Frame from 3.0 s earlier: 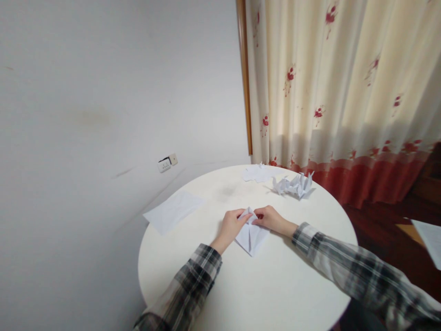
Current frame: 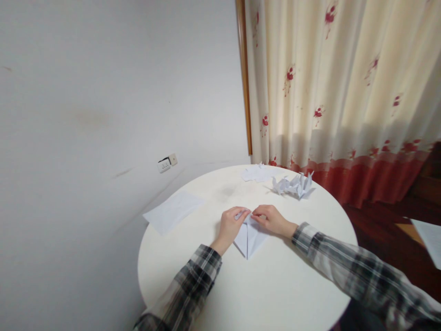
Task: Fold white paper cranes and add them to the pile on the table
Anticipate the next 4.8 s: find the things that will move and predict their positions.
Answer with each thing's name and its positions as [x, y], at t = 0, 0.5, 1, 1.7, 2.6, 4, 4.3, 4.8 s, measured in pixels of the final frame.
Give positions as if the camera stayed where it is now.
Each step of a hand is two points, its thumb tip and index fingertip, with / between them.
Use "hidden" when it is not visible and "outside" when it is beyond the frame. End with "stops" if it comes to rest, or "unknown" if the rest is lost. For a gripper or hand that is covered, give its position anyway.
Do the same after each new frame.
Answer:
partly folded white origami paper: [249, 235] [248, 234] [248, 235] [250, 234] [251, 234] [254, 223] stops
left hand: [249, 212]/[250, 213] [247, 210]/[247, 212] [250, 213]/[249, 213] [251, 215]/[252, 215] [254, 218]/[254, 219] [259, 239]/[263, 224] [263, 251]/[264, 224] [255, 233]/[257, 217]
right hand: [253, 217]/[252, 221] [253, 218]/[252, 220] [254, 218]/[252, 220] [254, 217]/[252, 218] [253, 221]/[254, 222] [260, 213]/[256, 212] stops

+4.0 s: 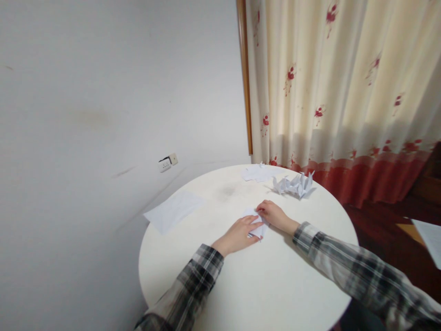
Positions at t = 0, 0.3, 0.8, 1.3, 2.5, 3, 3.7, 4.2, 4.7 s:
partly folded white origami paper: [255, 223] [255, 223] [255, 223] [250, 215] [249, 214] [249, 214] [246, 214] [246, 212] [249, 218]
left hand: [261, 239]/[264, 224] [264, 251]/[265, 224] [256, 233]/[258, 217] [246, 223]/[251, 218] [244, 221]/[248, 220] [244, 222]/[248, 221] [237, 221]/[241, 220] [234, 221]/[236, 224] [246, 228]/[249, 227]

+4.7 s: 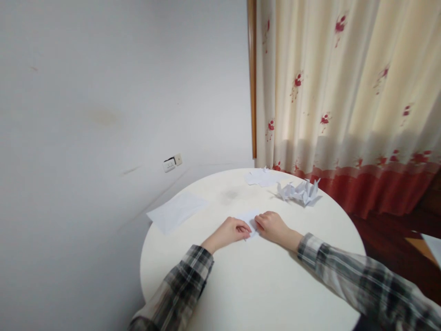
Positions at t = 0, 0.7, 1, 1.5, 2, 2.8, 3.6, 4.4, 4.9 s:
left hand: [247, 234]/[250, 234] [245, 241]/[248, 221] [242, 234]/[249, 220] [242, 220]/[247, 220] [244, 219]/[249, 217] [245, 221]/[248, 219] [245, 221]/[239, 226] [245, 223]/[241, 226] [251, 226]/[243, 223]
right hand: [258, 224]/[259, 226] [257, 227]/[260, 229] [256, 225]/[259, 229] [254, 230]/[254, 223] [257, 223]/[254, 221] [256, 221]/[253, 221] [257, 219]/[254, 219] [255, 216]/[255, 217] [255, 221]/[254, 214]

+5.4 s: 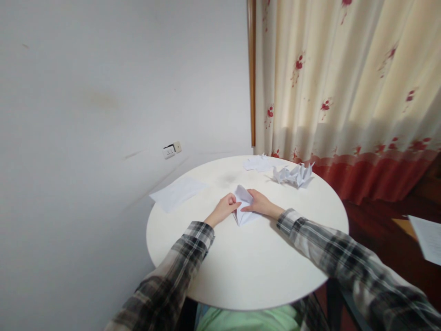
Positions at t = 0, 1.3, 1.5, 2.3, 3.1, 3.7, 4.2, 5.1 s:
left hand: [241, 203]/[235, 203] [243, 215]/[243, 215] [244, 218]/[242, 215] [244, 224]/[241, 220] [239, 199]/[236, 208] [239, 202]/[239, 200] [236, 204]/[235, 201] [237, 199]/[237, 196]
right hand: [242, 210]/[244, 194] [244, 210]/[244, 194] [244, 210]/[244, 193] [243, 210]/[244, 194] [244, 210]/[244, 194] [243, 210]/[244, 195] [241, 212]/[240, 199] [243, 202]/[244, 205]

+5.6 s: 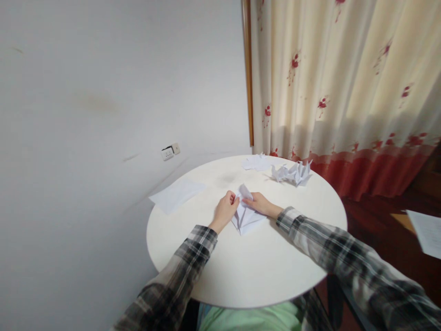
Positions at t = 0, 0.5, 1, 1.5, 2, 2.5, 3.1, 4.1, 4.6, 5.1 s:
partly folded white origami paper: [245, 212] [244, 214] [243, 214] [244, 212] [242, 209] [242, 205] [243, 203] stops
right hand: [243, 200]/[246, 206] [243, 202]/[241, 204] [243, 203]/[241, 204] [245, 202]/[245, 203] [248, 200]/[247, 200] [244, 211]/[240, 208] [245, 211]/[241, 206] stops

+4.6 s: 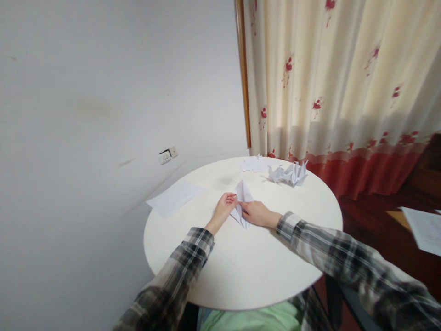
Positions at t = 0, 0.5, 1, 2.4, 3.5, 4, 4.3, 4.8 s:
left hand: [237, 201]/[235, 196] [236, 201]/[235, 197] [238, 203]/[239, 200] [245, 220]/[240, 196] [240, 210]/[239, 202] [242, 215]/[241, 203] [244, 217]/[242, 202] [245, 222]/[241, 200]

